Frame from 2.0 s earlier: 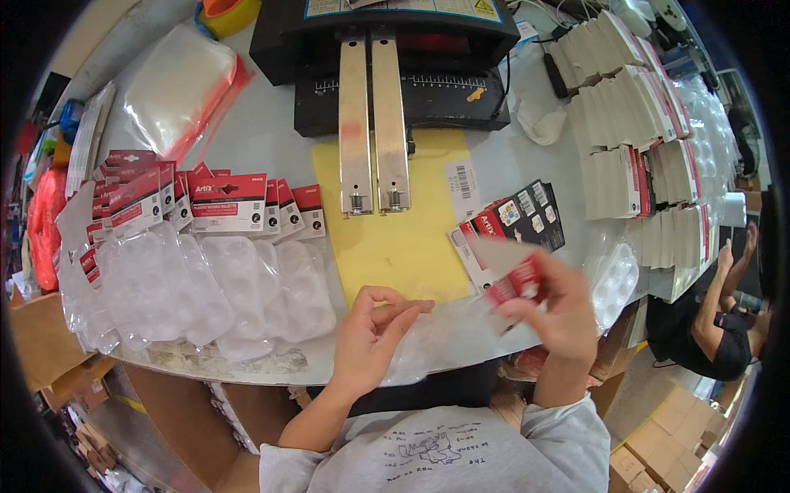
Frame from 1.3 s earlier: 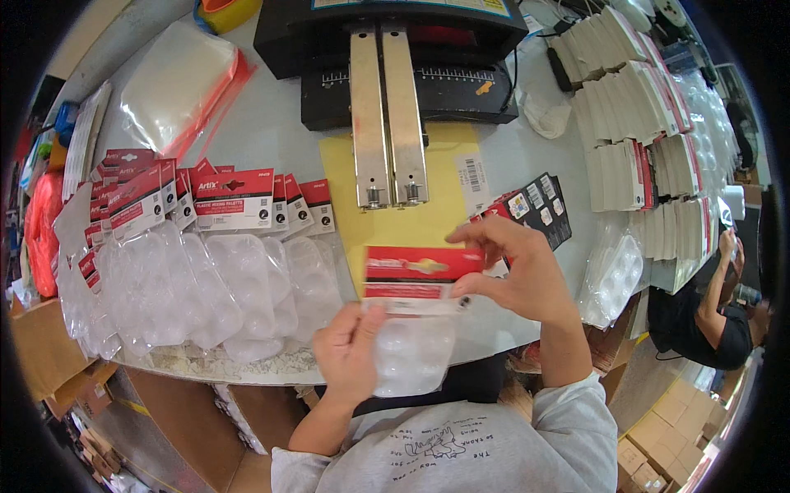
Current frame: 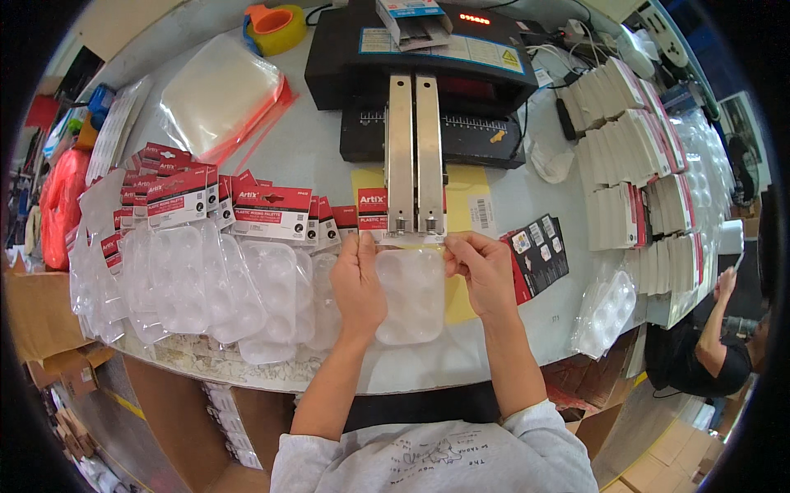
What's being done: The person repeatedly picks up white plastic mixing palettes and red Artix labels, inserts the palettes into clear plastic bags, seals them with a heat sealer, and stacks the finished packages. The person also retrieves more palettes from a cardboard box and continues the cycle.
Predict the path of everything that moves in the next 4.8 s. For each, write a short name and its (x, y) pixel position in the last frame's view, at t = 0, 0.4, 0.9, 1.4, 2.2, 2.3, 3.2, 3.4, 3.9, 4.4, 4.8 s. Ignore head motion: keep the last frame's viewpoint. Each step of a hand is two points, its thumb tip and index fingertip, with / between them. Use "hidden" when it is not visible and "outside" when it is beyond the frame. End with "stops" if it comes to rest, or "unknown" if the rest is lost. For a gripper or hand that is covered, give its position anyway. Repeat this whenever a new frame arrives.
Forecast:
bagged white mixing palette: (409, 293) (319, 338) hidden hidden hidden hidden hidden hidden hidden hidden hidden
red Artix header card: (393, 214) (308, 255) hidden hidden hidden hidden hidden hidden hidden hidden hidden
stack of bagged white palettes: (605, 313) (605, 313) (605, 313) (597, 332) (440, 344) (448, 355) (437, 369) (446, 392) (448, 385) (433, 366) (431, 365)
left hand: (364, 233)/(374, 252) (259, 279)/(271, 283) (290, 310)/(279, 279) (583, 340)/(575, 294) (455, 380)/(418, 317) (454, 388)/(420, 323) (416, 375)/(395, 317) (424, 375)/(405, 320) (442, 399)/(402, 351) (458, 392)/(414, 343) (453, 388)/(412, 342)
right hand: (451, 238)/(442, 244) (527, 268)/(522, 261) (622, 343)/(638, 339) (586, 337)/(590, 319) (470, 392)/(500, 337) (465, 386)/(468, 358) (433, 412)/(464, 391) (428, 387)/(446, 365) (445, 375)/(459, 373) (450, 369)/(473, 368) (440, 366)/(437, 350)

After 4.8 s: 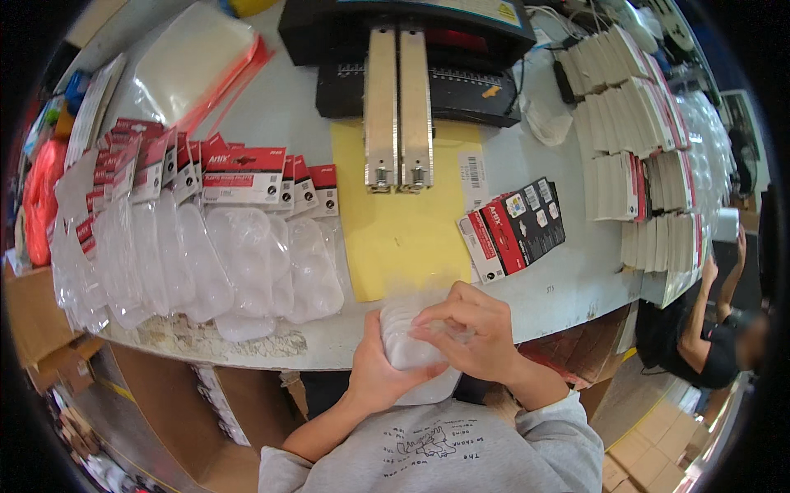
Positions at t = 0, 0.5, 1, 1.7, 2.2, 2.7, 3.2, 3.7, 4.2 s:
stack of bagged white palettes: (417, 340) (425, 336) (434, 350) (421, 357) stops
bagged white mixing palette: hidden (428, 345) (436, 356) (419, 350) (423, 346) (402, 336) (392, 319) (387, 268) (131, 262)
red Artix header card: (517, 229) (517, 220) (532, 219) (463, 293) (440, 292) (402, 262) (383, 226) (369, 175) (85, 193)
left hand: (441, 364)/(397, 312) (436, 349)/(364, 293) (422, 315)/(402, 307) (406, 319)/(405, 313) (393, 308)/(393, 299) (350, 288)/(357, 283) (336, 256)/(348, 269) (332, 195)/(342, 221) (77, 234)/(89, 239)
right hand: (427, 340)/(424, 323) (464, 243)/(534, 202) (504, 238)/(537, 209) (447, 309)/(462, 279) (430, 305)/(441, 272) (458, 290)/(457, 275) (441, 250)/(438, 261) (432, 200)/(422, 206) (495, 226)/(546, 195)

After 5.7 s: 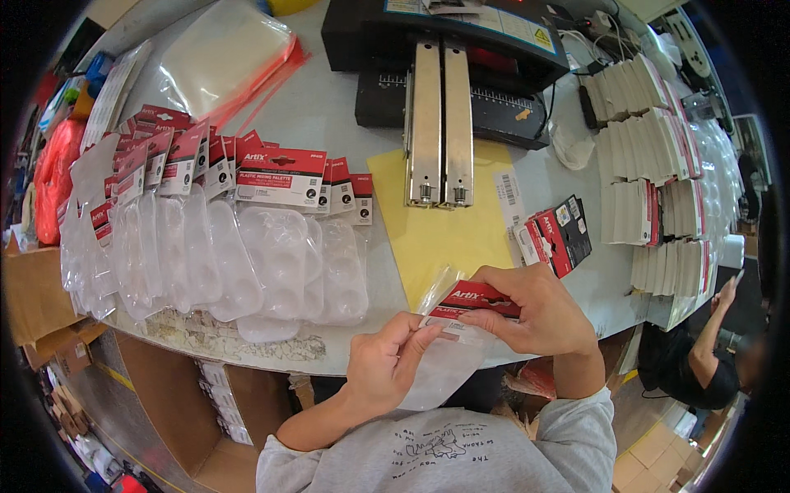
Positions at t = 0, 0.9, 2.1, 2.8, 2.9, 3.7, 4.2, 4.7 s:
bagged white mixing palette: (438, 360) (416, 351) (117, 279) (149, 248) stops
red Artix header card: (475, 306) (426, 276) (127, 180) (144, 165) stops
bagged white mixing palette: hidden hidden (441, 360) (456, 354) (447, 359) (484, 385) (574, 426) (557, 414)
red Artix header card: (555, 237) (555, 237) (557, 231) (503, 283) (489, 294) (519, 326) (620, 395) (592, 380)
left hand: (432, 331)/(430, 329) (369, 293)/(378, 302) (194, 241)/(176, 244) (435, 326)/(437, 323) (432, 324)/(432, 322) (455, 345)/(448, 344) (577, 384)/(566, 383) (551, 371)/(545, 372)
right hand: (466, 325)/(471, 294) (473, 308)/(467, 315) (528, 247)/(573, 217) (481, 306)/(490, 281) (474, 307)/(485, 287) (517, 309)/(512, 297) (610, 377)/(612, 365) (584, 383)/(580, 374)

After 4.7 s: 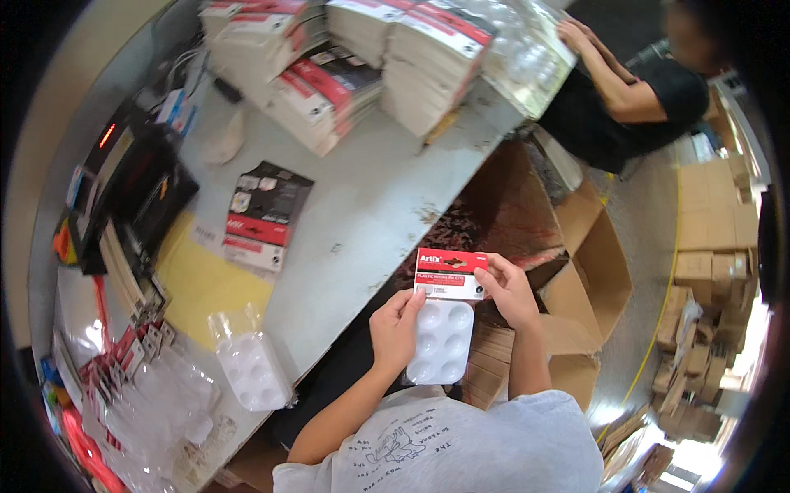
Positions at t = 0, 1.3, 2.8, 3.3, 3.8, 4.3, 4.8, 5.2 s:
bagged white mixing palette: (439, 341) (196, 402) (113, 429) (113, 429) (113, 429) (113, 429) (113, 429) hidden
red Artix header card: (451, 274) (173, 357) (95, 397) (95, 397) (95, 397) (95, 397) (95, 397) hidden
bagged white mixing palette: (254, 369) (254, 369) (254, 369) (241, 370) (229, 388) (205, 389) (177, 355) (186, 370)
red Artix header card: (265, 213) (265, 213) (279, 204) (259, 228) (217, 338) (195, 342) (167, 309) (176, 311)
left hand: (417, 295)/(422, 297) (196, 384)/(209, 382) (143, 420)/(127, 421) (231, 347)/(224, 347) (223, 370)/(228, 363) (190, 374)/(204, 371) (166, 338)/(180, 342) (175, 340)/(194, 338)
right hand: (476, 269)/(473, 260) (237, 345)/(237, 343) (279, 235)/(276, 180) (253, 242)/(262, 204) (215, 358)/(215, 328) (225, 339)/(230, 337) (198, 294)/(203, 299) (218, 259)/(219, 253)

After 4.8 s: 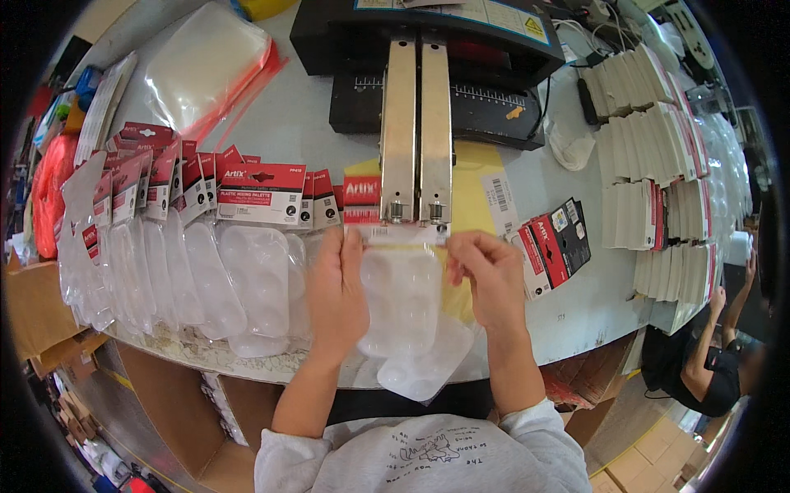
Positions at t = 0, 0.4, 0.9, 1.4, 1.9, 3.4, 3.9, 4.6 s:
bagged white mixing palette: (399, 299) (396, 327) (129, 269) (129, 269) (129, 269) hidden hidden hidden
red Artix header card: (389, 210) (401, 226) (133, 187) (133, 187) (133, 187) hidden hidden hidden
bagged white mixing palette: (428, 364) (428, 364) (428, 364) (436, 356) (422, 362) (374, 364) (116, 271) (116, 271)
red Artix header card: (552, 246) (552, 246) (552, 242) (506, 306) (445, 302) (394, 284) (113, 198) (113, 198)
red Artix header card: hidden hidden hidden (552, 241) (552, 241) (550, 244) (549, 239) (469, 312)
left hand: (348, 235)/(353, 250) (359, 248)/(370, 260) (187, 254)/(172, 226) (422, 332)/(420, 327) (396, 327)/(400, 327) (341, 304)/(341, 310) (335, 314)/(298, 283) (425, 335)/(426, 328)
right hand: (454, 242)/(446, 248) (491, 229)/(489, 220) (519, 263)/(575, 227) (490, 323)/(499, 282) (455, 314)/(466, 294) (535, 237)/(577, 206) (519, 261)/(573, 218) (454, 329)/(471, 301)

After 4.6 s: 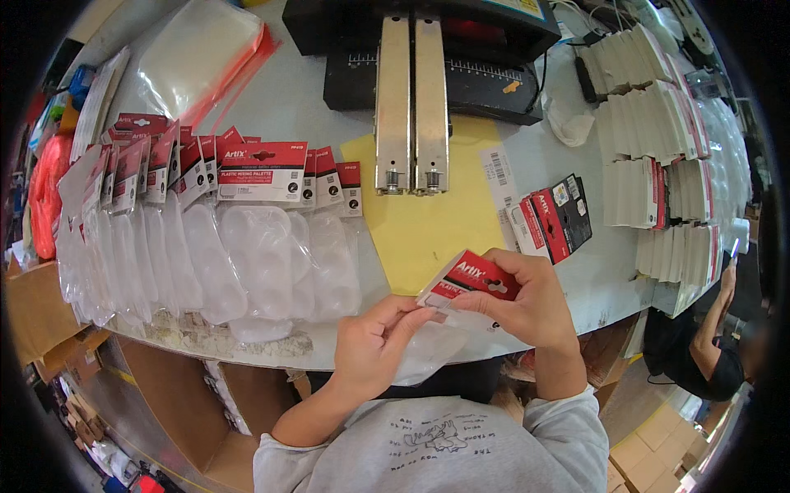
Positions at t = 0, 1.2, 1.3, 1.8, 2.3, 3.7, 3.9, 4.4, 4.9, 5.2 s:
bagged white mixing palette: (426, 345) (394, 263) (396, 262) (104, 283) hidden hidden hidden (80, 259) stops
red Artix header card: (469, 287) (382, 173) (384, 173) (65, 208) hidden hidden hidden (80, 182) stops
bagged white mixing palette: hidden (431, 326) (431, 326) (431, 326) (431, 326) hidden (424, 340) (418, 351) (404, 349) (396, 335)
red Artix header card: (553, 219) (553, 219) (553, 219) (553, 218) (565, 224) (559, 219) (578, 222) (452, 285) (427, 276) (403, 253)
left hand: (424, 313)/(426, 306) (349, 197)/(355, 218) (351, 193)/(357, 214) (68, 254)/(88, 258) (324, 276)/(285, 238) (419, 277)/(384, 253) (397, 293)/(399, 272) (409, 311)/(419, 311) (378, 301)/(382, 305) (352, 284)/(367, 292)
right hand: (454, 305)/(471, 277) (453, 206)/(442, 209) (454, 205)/(444, 208) (537, 234)/(585, 197) (501, 230)/(566, 198) (492, 223)/(550, 193) (525, 234)/(547, 209) (453, 295)/(464, 268) (453, 279)/(461, 257) (457, 288)/(454, 291)

